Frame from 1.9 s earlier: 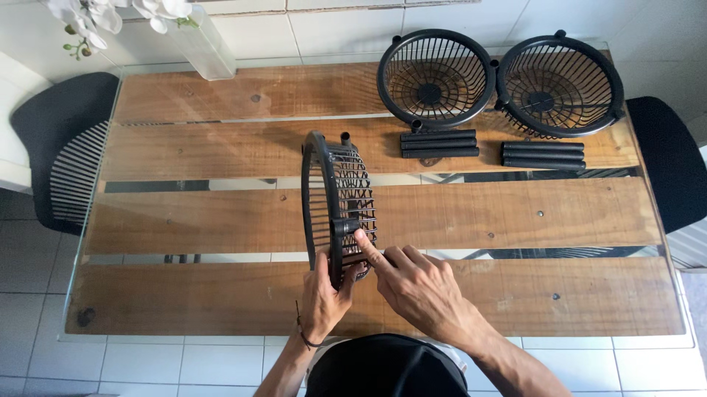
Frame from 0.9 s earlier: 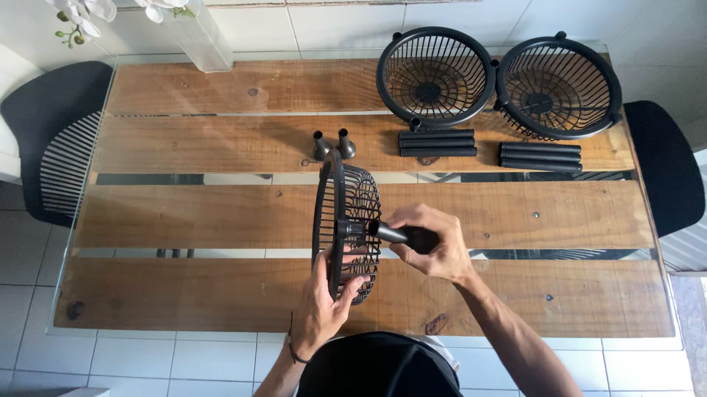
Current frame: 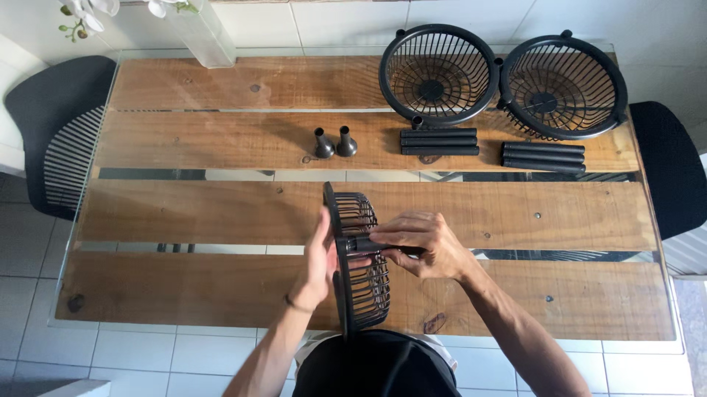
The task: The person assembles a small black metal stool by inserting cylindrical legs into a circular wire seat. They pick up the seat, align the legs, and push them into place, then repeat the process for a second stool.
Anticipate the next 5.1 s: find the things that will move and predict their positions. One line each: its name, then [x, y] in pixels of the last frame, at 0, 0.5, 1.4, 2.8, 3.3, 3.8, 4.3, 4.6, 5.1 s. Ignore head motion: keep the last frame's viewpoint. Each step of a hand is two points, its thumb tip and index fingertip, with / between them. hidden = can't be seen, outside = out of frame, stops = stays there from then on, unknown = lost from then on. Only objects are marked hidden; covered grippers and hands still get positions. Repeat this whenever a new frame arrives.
round black wire basket: [356, 259] [361, 259] [360, 244] [350, 226] [324, 228] [331, 215] [306, 223] [292, 219] [287, 220]
black flared leg: [393, 245] [399, 252] [395, 250] [389, 248] [371, 275] [347, 282] [324, 282] [320, 267] [328, 270]
black flared leg: [346, 142] [346, 142] [346, 142] [346, 142] [346, 142] [346, 142] [346, 142] [346, 142] [346, 160]
left hand: [331, 220]/[363, 228] [366, 223]/[376, 230] [367, 211]/[373, 219] [361, 203]/[365, 218] [316, 196]/[323, 191] [317, 209]/[326, 209] [310, 204]/[317, 205] [288, 205]/[299, 204] [286, 209]/[295, 209]
right hand: [386, 258]/[375, 238] [426, 223]/[397, 242] [417, 248]/[402, 241] [410, 230]/[394, 234] [380, 276]/[373, 263] [373, 253]/[374, 223] [337, 263]/[338, 221] [354, 153]/[356, 137] [348, 154]/[350, 145]

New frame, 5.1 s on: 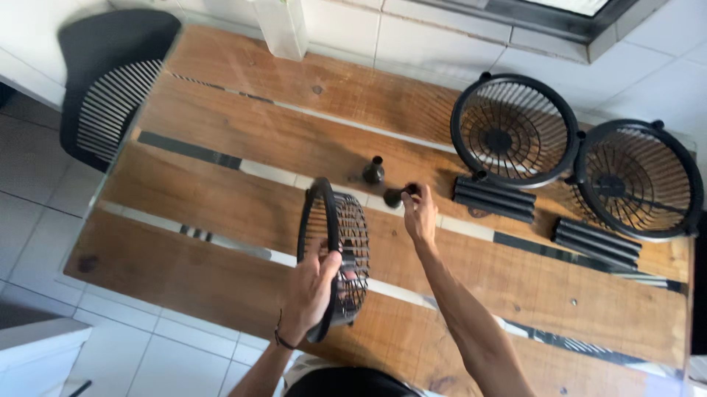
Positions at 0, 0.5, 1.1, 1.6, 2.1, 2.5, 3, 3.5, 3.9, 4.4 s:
round black wire basket: [334, 258] [356, 269] [358, 275] [359, 274] [360, 277] [366, 279] [371, 283] [372, 285] [372, 293] [370, 284]
black flared leg: [363, 328] [370, 333] [368, 346] [358, 350] [357, 352] [363, 354] [365, 358] [367, 358] [372, 354] [374, 347]
black flared leg: [400, 195] [409, 313] [425, 321] [399, 300] [427, 297] [414, 299] [415, 298] [414, 307] [410, 310] [408, 292]
left hand: [337, 250]/[343, 246] [340, 255]/[351, 248] [340, 255]/[353, 250] [344, 255]/[355, 249] [349, 250]/[358, 250] [355, 253]/[366, 250] [363, 261]/[378, 261] [368, 257]/[380, 266] [382, 257]/[394, 253] [373, 249]/[384, 241]
right hand: [404, 190]/[409, 180] [408, 321]/[436, 289] [422, 311]/[425, 282] [395, 309]/[384, 272] [432, 295]/[431, 276] [402, 304]/[401, 289] [415, 299]/[402, 292] [426, 326]/[424, 315] [435, 324]/[419, 306] [434, 299]/[420, 289]

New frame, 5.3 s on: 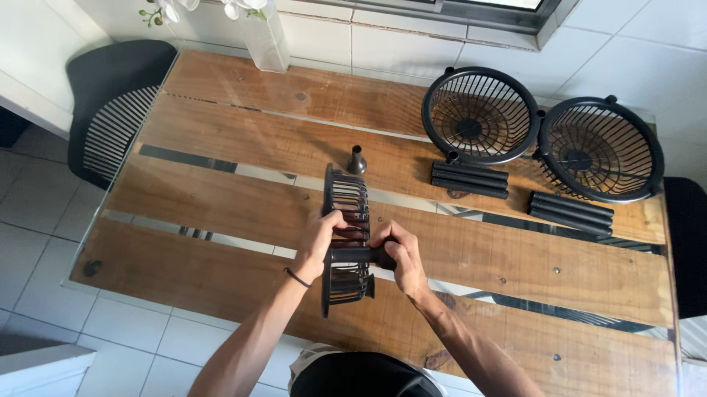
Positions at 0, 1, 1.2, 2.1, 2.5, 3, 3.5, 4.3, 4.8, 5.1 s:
round black wire basket: [346, 239] [334, 235] [329, 238] [319, 249] [319, 249] [319, 249] [319, 249] [339, 239] [355, 252] [352, 248]
black flared leg: [365, 287] hidden hidden hidden [330, 208] hidden hidden hidden hidden hidden
black flared leg: [373, 256] [352, 305] [358, 298] hidden hidden hidden [328, 314] [337, 311] [349, 323] [343, 319]
black flared leg: [357, 161] [357, 161] [357, 161] [357, 161] [356, 175] [369, 166] [390, 214] [395, 237] [400, 246] [395, 245]
left hand: [343, 222]/[356, 213] [320, 199]/[320, 189] [326, 221]/[331, 208] [324, 172]/[325, 168] [344, 178]/[348, 171] [369, 168]/[372, 150] [368, 216]/[369, 188] [361, 234]/[363, 206] [369, 239]/[376, 213] [363, 239]/[372, 212]
right hand: [390, 247]/[378, 246] [360, 320]/[357, 294] [362, 312]/[360, 284] [361, 175]/[364, 162] [354, 178]/[358, 163] [363, 172]/[373, 154] [382, 225]/[391, 205] [386, 245]/[394, 227] [393, 249]/[402, 236] [386, 251]/[394, 232]

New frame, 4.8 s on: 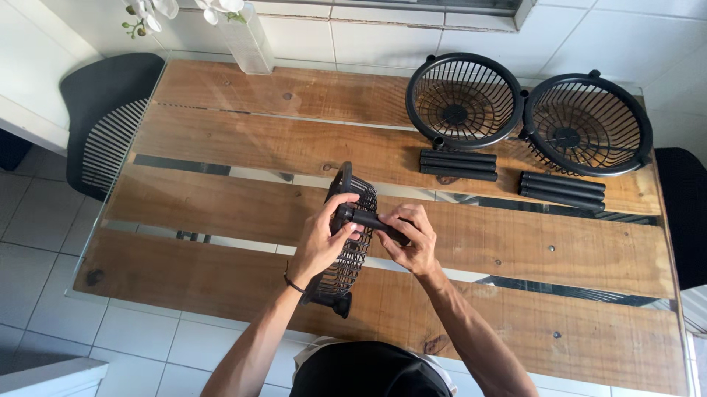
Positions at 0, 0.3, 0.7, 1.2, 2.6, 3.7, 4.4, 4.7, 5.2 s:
round black wire basket: [342, 236] [339, 233] [334, 231] [343, 232] [345, 223] [341, 217] [331, 210] [352, 222] [354, 226]
black flared leg: hidden hidden hidden hidden hidden hidden [343, 168] [358, 176] [358, 177]
black flared leg: [337, 302] [332, 299] [330, 297] [336, 297] [330, 287] [334, 281] [295, 252] [306, 254] [310, 253]
black flared leg: [382, 226] [378, 225] [377, 224] [379, 219] [382, 210] [378, 217] [395, 245] [414, 263] [401, 259]
left hand: [353, 222]/[357, 196] [347, 222]/[354, 195] [347, 220]/[350, 205] [362, 228]/[355, 201] [356, 207]/[361, 186] [361, 216]/[368, 187] [383, 253]/[376, 206] [404, 274]/[404, 236] [338, 272]/[309, 242]
right hand: [377, 230]/[384, 216] [371, 232]/[376, 213] [368, 236]/[371, 212] [402, 207]/[391, 212] [392, 217]/[391, 203] [399, 210]/[393, 210] [404, 243]/[402, 233] [408, 268]/[411, 250] [420, 280]/[428, 252]

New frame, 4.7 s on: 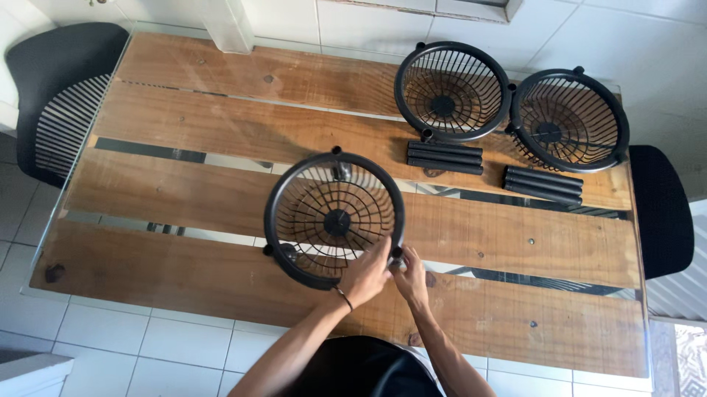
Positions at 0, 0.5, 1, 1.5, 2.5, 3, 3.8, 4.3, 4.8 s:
black flared leg: [287, 251] [290, 250] [293, 248] [293, 247] [274, 187] [271, 189] [288, 191] stops
black flared leg: [398, 259] [385, 258] [394, 258] [393, 260] [310, 278] [313, 278] [315, 291] [315, 291] hidden
black cylindrical tube: [444, 167] [444, 167] [444, 167] [444, 167] [444, 167] [444, 167] [444, 167] [439, 186] [446, 224]
left hand: [388, 273]/[389, 234] [322, 273]/[290, 244] [290, 256]/[276, 238] [287, 255]/[280, 241] [333, 203]/[318, 176] [330, 207]/[310, 170] [427, 223]/[421, 187] [419, 220]/[401, 192] [432, 221]/[430, 208]
right hand: [392, 264]/[395, 246] [405, 279]/[413, 250] [399, 268]/[408, 244] [401, 268]/[402, 252] [356, 289]/[356, 273] [366, 284]/[366, 269] [441, 206]/[446, 180] [442, 206]/[443, 186] [442, 261]/[443, 244]

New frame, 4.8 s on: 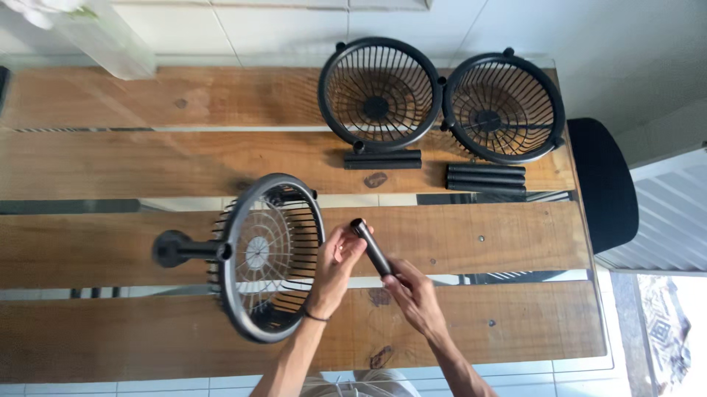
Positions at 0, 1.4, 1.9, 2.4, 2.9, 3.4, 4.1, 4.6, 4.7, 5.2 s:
round black wire basket: [266, 256] [266, 256] [266, 256] [275, 253] [278, 246] [275, 249] [286, 244] [281, 252] stops
black flared leg: [183, 249] [183, 249] [183, 249] [180, 244] [180, 236] [174, 236] [185, 229] [181, 238] stops
black cylindrical tube: [373, 250] [329, 325] [302, 340] [317, 291] [310, 276] [311, 272] [296, 266] [293, 271] [292, 274] [295, 266]
left hand: [364, 243]/[363, 226] [322, 301]/[315, 270] [300, 308]/[304, 279] [252, 273]/[203, 229] [254, 264]/[213, 224] [247, 257]/[213, 225] [267, 248]/[238, 214] [265, 252]/[232, 224] [265, 250]/[230, 225] [268, 251]/[244, 229]
right hand: [384, 280]/[385, 259] [347, 318]/[359, 280] [324, 321]/[315, 279] [297, 286]/[245, 244] [290, 272]/[239, 234] [293, 265]/[245, 225] [283, 253]/[240, 226] [281, 256]/[239, 233] [281, 258]/[233, 237] [282, 254]/[259, 230]

